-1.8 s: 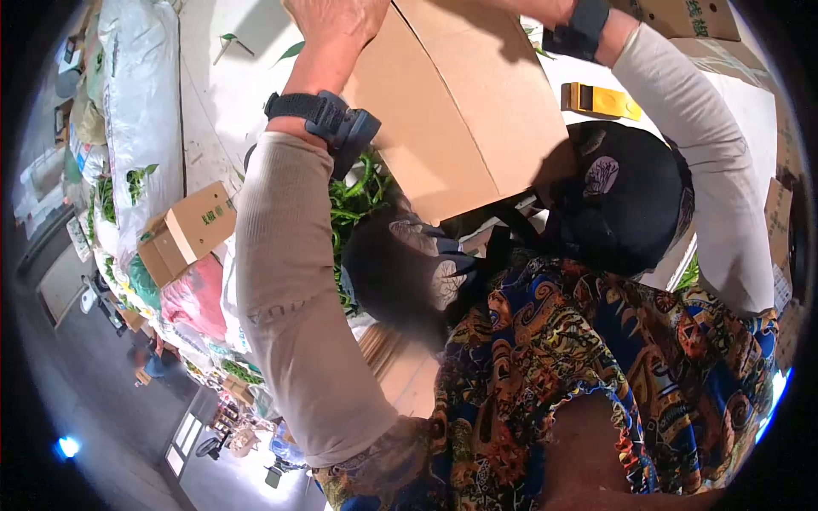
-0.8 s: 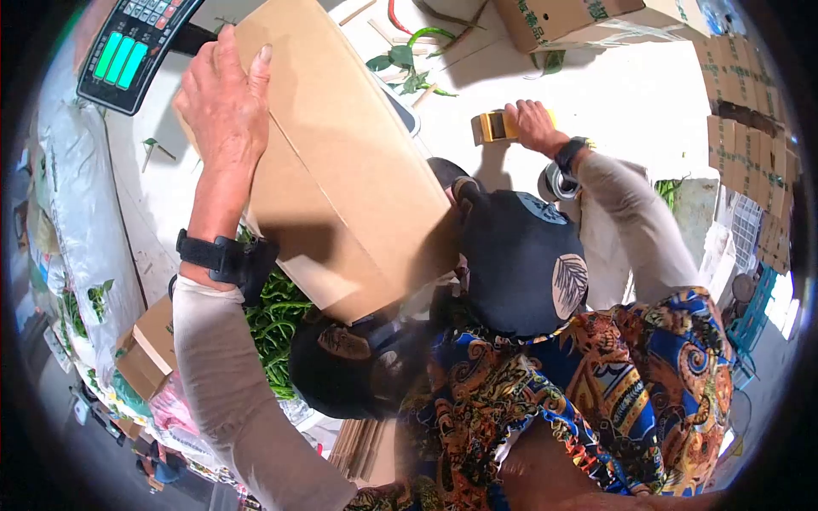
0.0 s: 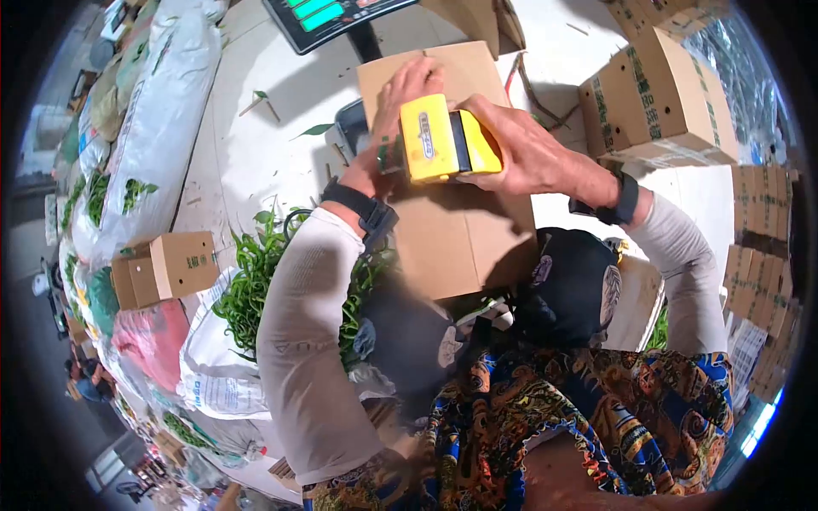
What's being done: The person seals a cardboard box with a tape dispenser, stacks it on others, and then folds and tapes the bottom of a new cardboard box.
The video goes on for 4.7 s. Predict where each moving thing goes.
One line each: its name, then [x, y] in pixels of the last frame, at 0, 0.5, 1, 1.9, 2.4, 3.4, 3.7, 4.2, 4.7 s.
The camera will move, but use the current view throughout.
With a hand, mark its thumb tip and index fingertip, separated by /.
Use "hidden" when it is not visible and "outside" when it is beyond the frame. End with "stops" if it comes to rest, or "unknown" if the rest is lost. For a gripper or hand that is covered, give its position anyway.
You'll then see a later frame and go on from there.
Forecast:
cardboard box with green-printed tape: [454, 198] [457, 190] [457, 190] [457, 190] [466, 189] [453, 154] [455, 170] [457, 216] [458, 222]
yellow tape dispenser: [447, 141] [417, 152] [376, 156] [406, 156] [397, 160] [436, 144] [443, 149] [447, 167] [440, 169]
left hand: [447, 106]/[442, 69] [345, 140]/[382, 142] [358, 154]/[354, 156] [348, 181]/[347, 190] [393, 185]/[391, 184] [446, 82]/[416, 41] [439, 80]/[417, 45] [438, 79]/[433, 52] [433, 68]/[424, 52]
right hand: [468, 174]/[465, 111] [453, 183]/[448, 121] [440, 181]/[433, 125] [487, 169]/[457, 111] [469, 171]/[452, 122] [479, 165]/[471, 124] [473, 174]/[466, 121] [475, 167]/[472, 129] [481, 172]/[481, 137]

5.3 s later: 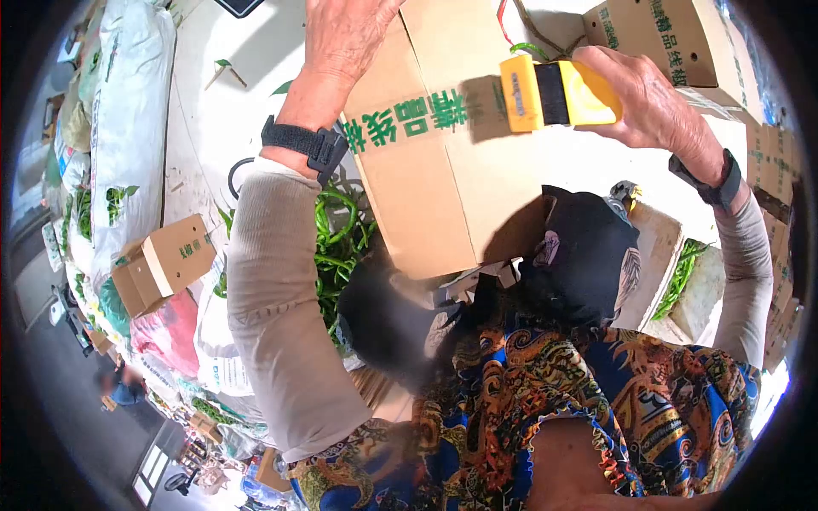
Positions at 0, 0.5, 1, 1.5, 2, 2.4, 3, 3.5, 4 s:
cardboard box with green-printed tape: [437, 128] [442, 106] [436, 119] [335, 151] [344, 150] [365, 122] [444, 109] [369, 155] [358, 131]
yellow tape dispenser: [557, 93] [548, 98] [577, 93] [313, 125] [456, 90] [519, 89] [591, 107] [347, 88] [484, 96]
left hand: [388, 10]/outside [350, 25]/[337, 6] [361, 97]/[387, 100] [261, 112]/[297, 93] [286, 103]/[299, 93] [288, 104]/[306, 103] [356, 82]/[388, 83] [334, 86]/[338, 64] [273, 84]/[300, 93]
right hand: [586, 119]/[580, 65] [552, 125]/[561, 86] [575, 118]/[590, 76] [363, 118]/[341, 88] [498, 112]/[480, 50] [538, 112]/[538, 66] [589, 126]/[597, 82] [413, 85]/[397, 37] [512, 126]/[528, 80]

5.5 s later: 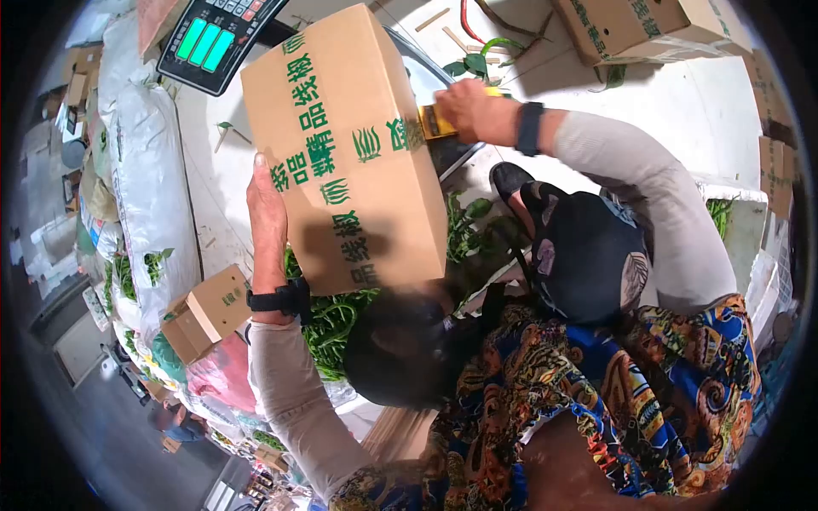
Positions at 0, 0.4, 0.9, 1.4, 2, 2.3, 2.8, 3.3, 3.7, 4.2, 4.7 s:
cardboard box with green-printed tape: [348, 153] [440, 133] [470, 130] [403, 172] [439, 113] [435, 117] [431, 130] stops
yellow tape dispenser: [445, 119] [548, 24] [495, 32] [393, 66] [613, 109] [517, 86] [366, 133] [352, 164] [340, 158] [335, 167] [347, 166]
left hand: [258, 154]/[287, 153] [496, 116]/[420, 49] [360, 196]/[350, 188] [294, 239]/[312, 224] [286, 156]/[277, 140] [261, 163]/[254, 131] [254, 197]/[291, 174] [276, 203]/[290, 194] [232, 262]/[242, 259] [280, 225]/[286, 225] [347, 181]/[347, 181]
right hand: [456, 124]/[446, 110] outside [506, 22]/[482, 21] [398, 58]/[371, 51] [627, 102]/[604, 88] [517, 169]/[511, 48] [399, 204]/[383, 94] [395, 212]/[364, 120] [392, 192]/[336, 123] [376, 181]/[323, 135] [380, 187]/[337, 144]

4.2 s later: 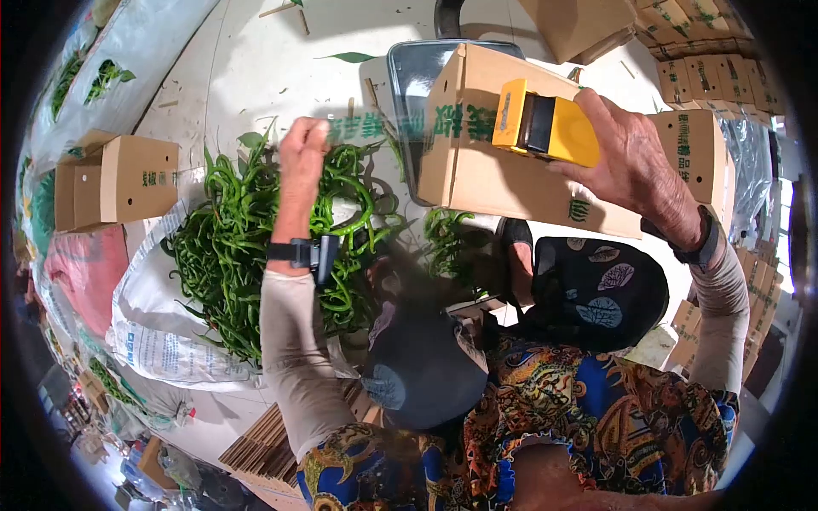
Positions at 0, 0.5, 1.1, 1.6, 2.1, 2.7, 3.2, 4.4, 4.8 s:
cardboard box with green-printed tape: [524, 147] [524, 147] [520, 148] [532, 150] [552, 159] [583, 155] [593, 155] [552, 173] [540, 174]
yellow tape dispenser: [543, 124] [555, 133] [568, 134] [567, 133] [533, 131] [651, 185] [634, 182] [553, 205] [556, 202]
left hand: [327, 123]/[329, 130] [420, 138]/[416, 138] [426, 110]/[412, 93] [446, 62]/[457, 63] [497, 76]/[459, 31] [484, 66]/[447, 33] [480, 64]/[449, 28] [425, 45]/[399, 61] [409, 44]/[390, 57]
right hand: [568, 162]/[579, 101] [560, 168]/[577, 115] [561, 162]/[577, 114] [568, 159]/[585, 115] [580, 159]/[598, 110] [665, 209]/[683, 184] [643, 204]/[659, 183] [580, 225]/[588, 209] [565, 208]/[565, 193]

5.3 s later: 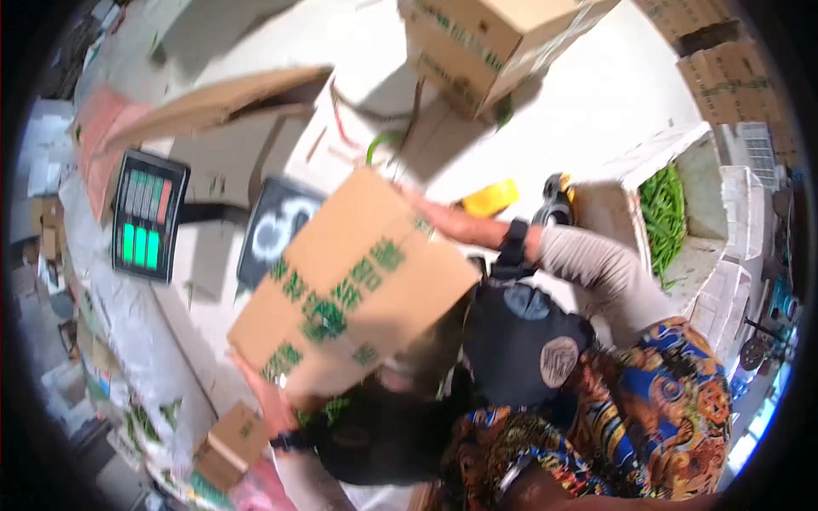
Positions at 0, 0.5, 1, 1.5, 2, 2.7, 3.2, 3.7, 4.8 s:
cardboard box with green-printed tape: [351, 284] [351, 288] [395, 105] outside outside outside outside outside outside
left hand: [229, 350]/[245, 326] [235, 279]/[256, 249] [229, 183]/[272, 142] [467, 4]/[474, 18] [580, 24]/[551, 5] [560, 43]/[554, 36] [533, 44]/[533, 43] [587, 38]/outside [315, 63]/[286, 45]
right hand: [415, 203]/[399, 192] [418, 202]/[413, 219] [557, 72]/[516, 77] [709, 22]/outside [655, 7]/outside [630, 12]/[590, 0] [604, 19]/[573, 17] [604, 23]/[574, 21] [492, 160]/[480, 146]

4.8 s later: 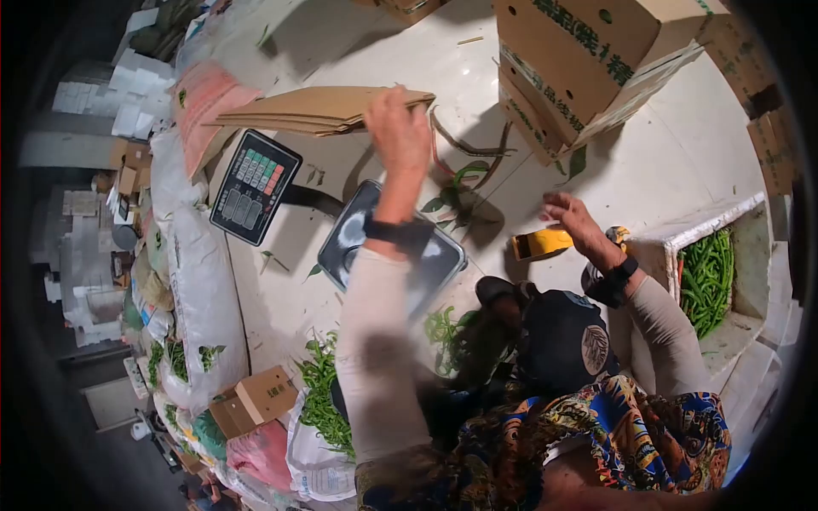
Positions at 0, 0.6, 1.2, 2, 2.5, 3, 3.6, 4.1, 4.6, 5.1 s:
plain foldable cardboard box: [326, 102] [309, 103] [301, 97] [479, 107] [531, 137] [377, 301] [394, 314] [387, 302] [365, 262] [386, 289]
left hand: [423, 107]/[401, 89] [326, 118]/[305, 123] [333, 127]/[309, 127] [338, 292]/[339, 270] [347, 364]/[346, 332] [244, 388]/[238, 353] [240, 350]/[235, 326] [243, 352]/[228, 335] [281, 386]/[259, 365] [320, 379]/[300, 353]
right hand: [550, 205]/[544, 192] [367, 121]/[363, 102] [355, 106]/[352, 99] [492, 112]/[490, 95] [650, 250]/[637, 160] [460, 421]/[440, 383] [374, 452]/[382, 405] [383, 404]/[418, 380] [377, 221]/[403, 188] [399, 295]/[389, 262]

